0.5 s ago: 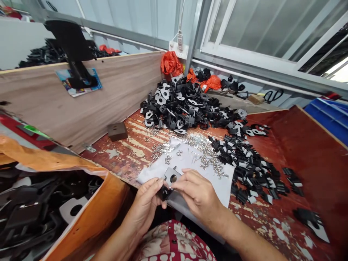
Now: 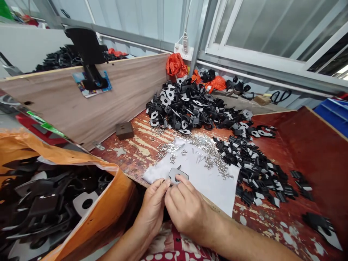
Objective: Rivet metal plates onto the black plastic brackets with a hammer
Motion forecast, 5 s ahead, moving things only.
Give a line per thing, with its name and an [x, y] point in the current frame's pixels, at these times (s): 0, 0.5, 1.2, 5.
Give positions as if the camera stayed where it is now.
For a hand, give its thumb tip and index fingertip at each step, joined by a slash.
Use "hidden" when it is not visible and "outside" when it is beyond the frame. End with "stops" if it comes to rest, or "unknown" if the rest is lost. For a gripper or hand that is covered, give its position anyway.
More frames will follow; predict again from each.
wooden-handled hammer: [204, 200] [192, 191] [194, 192] hidden
black plastic bracket with metal plate: [175, 179] [150, 198] [164, 202] hidden
bunch of black brackets with metal plates: [252, 129] [252, 129] [252, 129] [241, 124]
left hand: [172, 181]/[168, 188] [148, 194]/[149, 186] [162, 187]/[166, 193] unknown
right hand: [171, 196]/[167, 195] [181, 197]/[183, 191] [206, 210]/[200, 198] [244, 124]/[243, 121]

